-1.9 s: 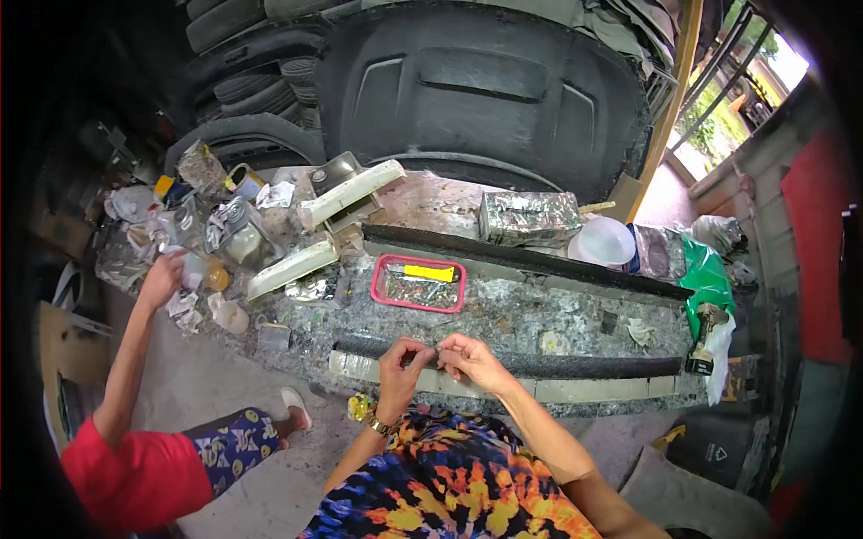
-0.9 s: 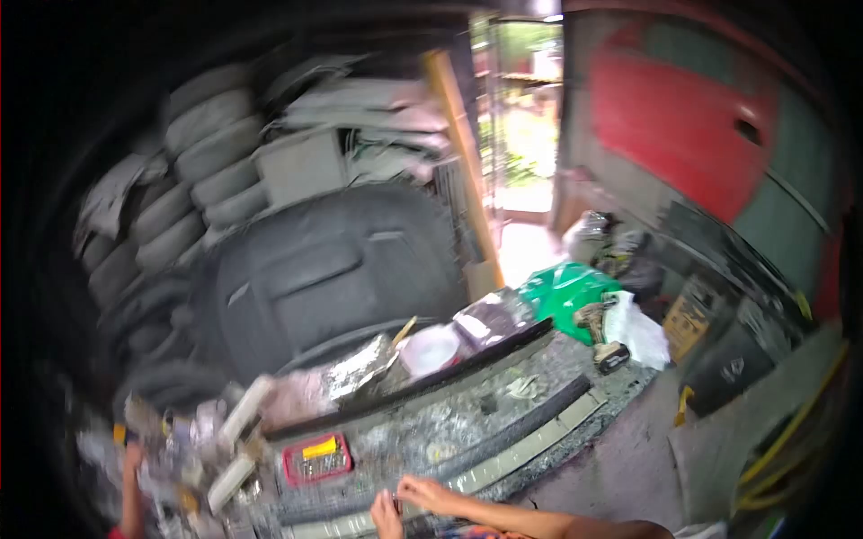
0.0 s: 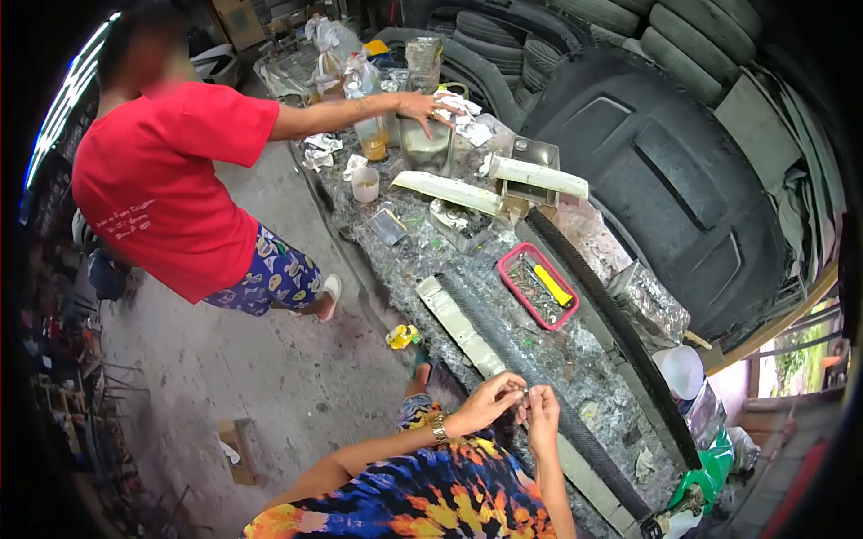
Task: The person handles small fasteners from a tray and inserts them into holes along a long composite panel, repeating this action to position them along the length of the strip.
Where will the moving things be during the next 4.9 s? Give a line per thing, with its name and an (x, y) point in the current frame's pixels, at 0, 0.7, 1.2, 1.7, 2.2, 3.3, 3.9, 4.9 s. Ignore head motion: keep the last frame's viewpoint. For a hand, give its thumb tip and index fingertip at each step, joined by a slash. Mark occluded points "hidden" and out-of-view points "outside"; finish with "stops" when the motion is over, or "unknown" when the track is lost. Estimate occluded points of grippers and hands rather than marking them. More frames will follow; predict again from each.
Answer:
small metal bolt with washer and nut: (525, 392) (475, 326) (483, 331) (482, 332) hidden (433, 299) (427, 296) hidden
left hand: (520, 388)/(522, 382) (470, 315)/(469, 328) (410, 306)/(413, 312) (422, 300)/(425, 303) (419, 287)/(425, 300) stops
right hand: (535, 385)/(530, 393) (471, 329)/(477, 321) (466, 324)/(472, 318) (470, 329)/(476, 322) (454, 326)/(462, 322) (444, 301)/(442, 303) (434, 297)/(435, 297) (425, 294)/(424, 292)

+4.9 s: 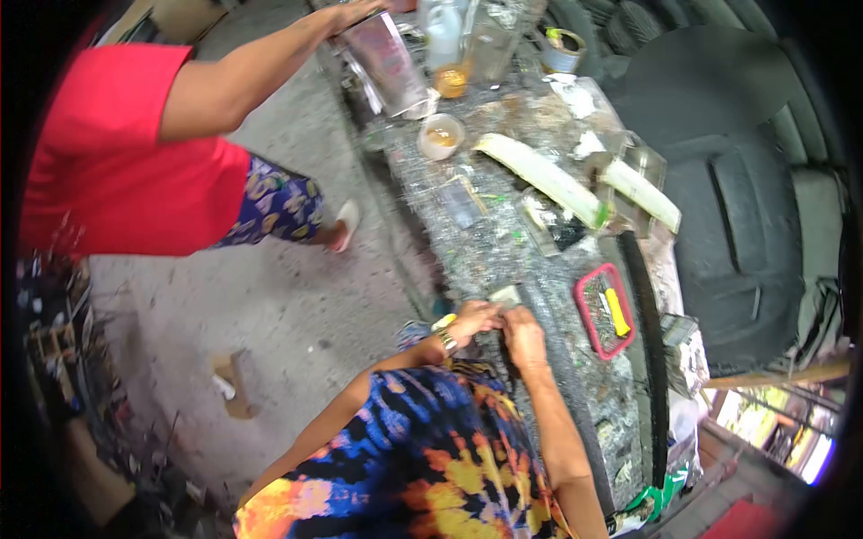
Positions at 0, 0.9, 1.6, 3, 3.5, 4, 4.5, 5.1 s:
right hand: (507, 318)/(507, 315) (514, 340)/(510, 326) (507, 322)/(510, 312) (511, 326)/(513, 316) (504, 321)/(515, 315) (507, 319)/(515, 317) (515, 325)/(521, 326) (513, 333)/(518, 324)

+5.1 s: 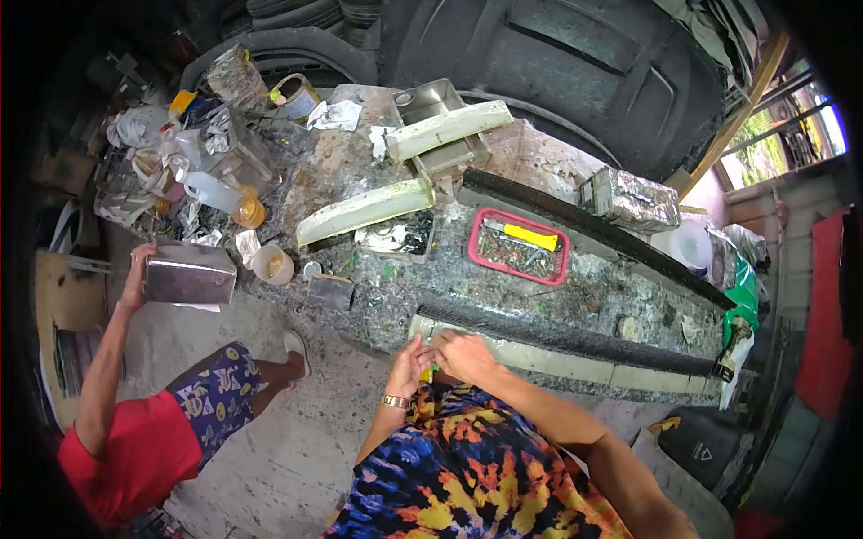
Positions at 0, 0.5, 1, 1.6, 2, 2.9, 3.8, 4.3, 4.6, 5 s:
small metal bolt with washer and nut: hidden hidden hidden (522, 263) (578, 366) (582, 395) (547, 377) (545, 366) (527, 365) (482, 353)
left hand: (414, 335)/(425, 340) (420, 334)/(432, 328) (417, 335)/(426, 342) (432, 368)/(431, 360) (572, 373)/(572, 367) (567, 393)/(571, 402) (475, 374)/(475, 370) (475, 356)/(477, 351) (471, 357)/(478, 350) (470, 349)/(477, 348)
right hand: (439, 354)/(439, 342) (427, 352)/(432, 337) (502, 276)/(502, 273) (526, 265)/(525, 262) (586, 358)/(578, 353) (597, 391)/(594, 384) (542, 377)/(539, 372) (543, 366)/(540, 359) (525, 365)/(522, 358) (488, 360)/(486, 351)

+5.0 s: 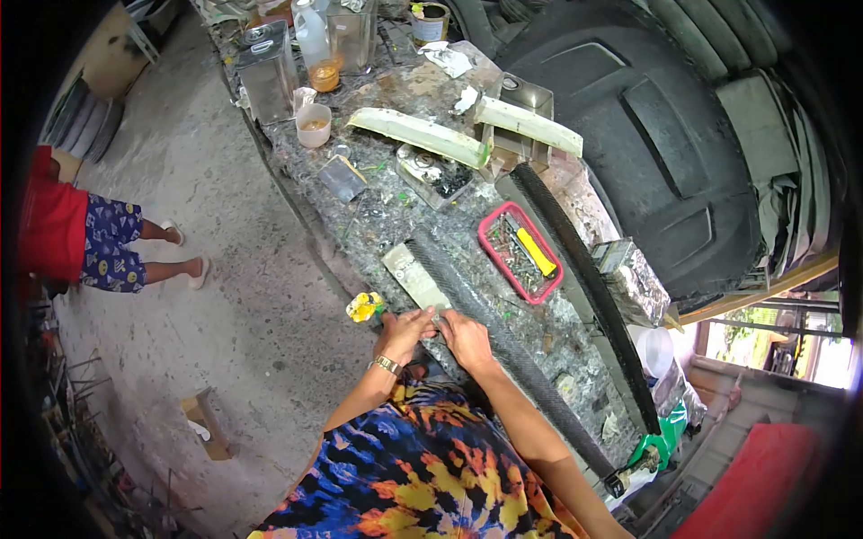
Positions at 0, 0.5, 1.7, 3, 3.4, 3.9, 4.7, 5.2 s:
right hand: (443, 321)/(446, 313) (442, 319)/(442, 310) (437, 319)/(439, 314) (446, 336)/(443, 338) (446, 335)/(448, 317) (434, 326)/(441, 314) (549, 284)/(550, 281) (558, 291)/(555, 294)

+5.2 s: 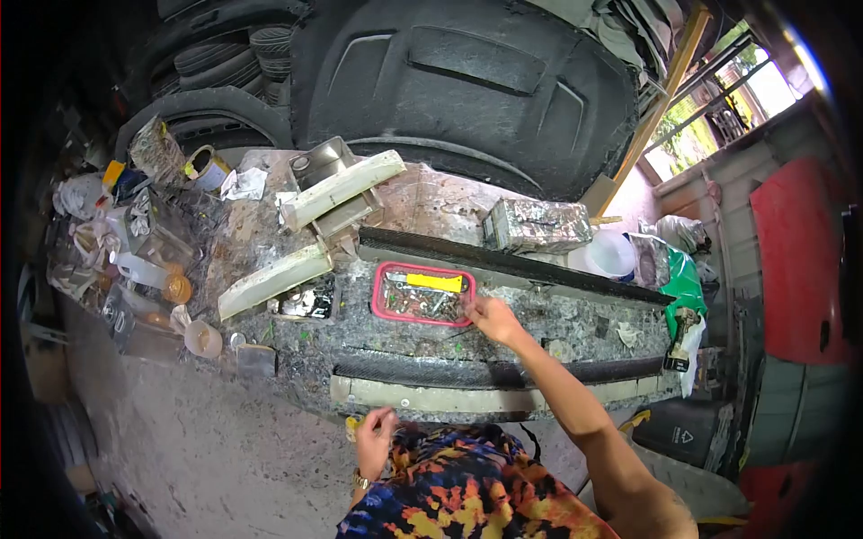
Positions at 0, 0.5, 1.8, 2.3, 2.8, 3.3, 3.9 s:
small metal bolt with washer and nut: (467, 310) (500, 394) (503, 440) (479, 439) (496, 418) (508, 414) (507, 418)
left hand: (391, 412)/(391, 408) (493, 398)/(491, 391) (492, 436)/(495, 440) (471, 437)/(477, 442) (448, 425)/(456, 429) (446, 410)/(455, 412) (444, 407)/(451, 406)
right hand: (471, 310)/(472, 312) (506, 385)/(510, 399) (514, 438)/(513, 434) (484, 444)/(478, 434) (489, 421)/(487, 415) (503, 414)/(501, 408) (503, 417)/(500, 412)

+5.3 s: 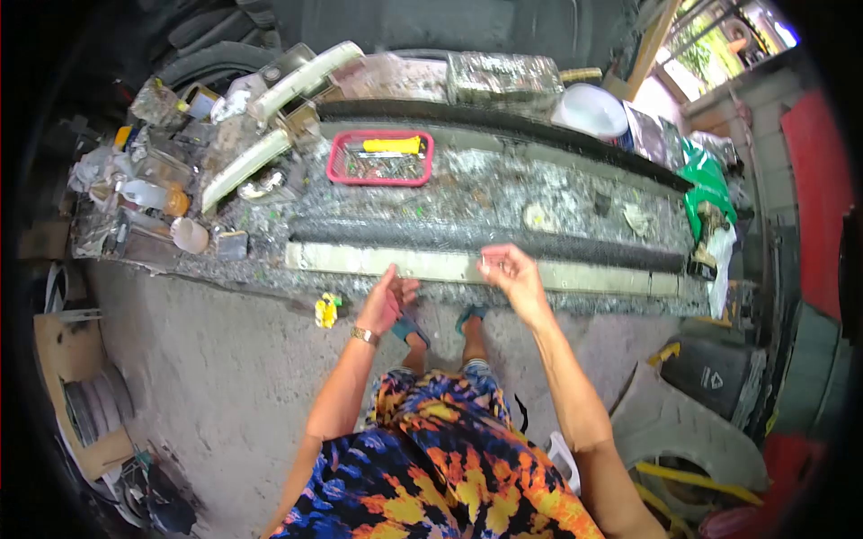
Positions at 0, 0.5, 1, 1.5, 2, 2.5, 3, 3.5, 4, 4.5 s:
small metal bolt with washer and nut: (484, 261) (401, 271) (406, 272) (405, 271) (405, 272) (399, 275) (404, 279) (403, 275) (405, 276) (403, 267)
right hand: (484, 266)/(484, 253) (409, 275)/(406, 263) (433, 263)/(427, 260) (414, 264)/(409, 261) (411, 276)/(409, 269) (410, 274)/(411, 265) (407, 289)/(412, 275) (413, 288)/(408, 280) (413, 288)/(415, 278) (400, 276)/(413, 270)

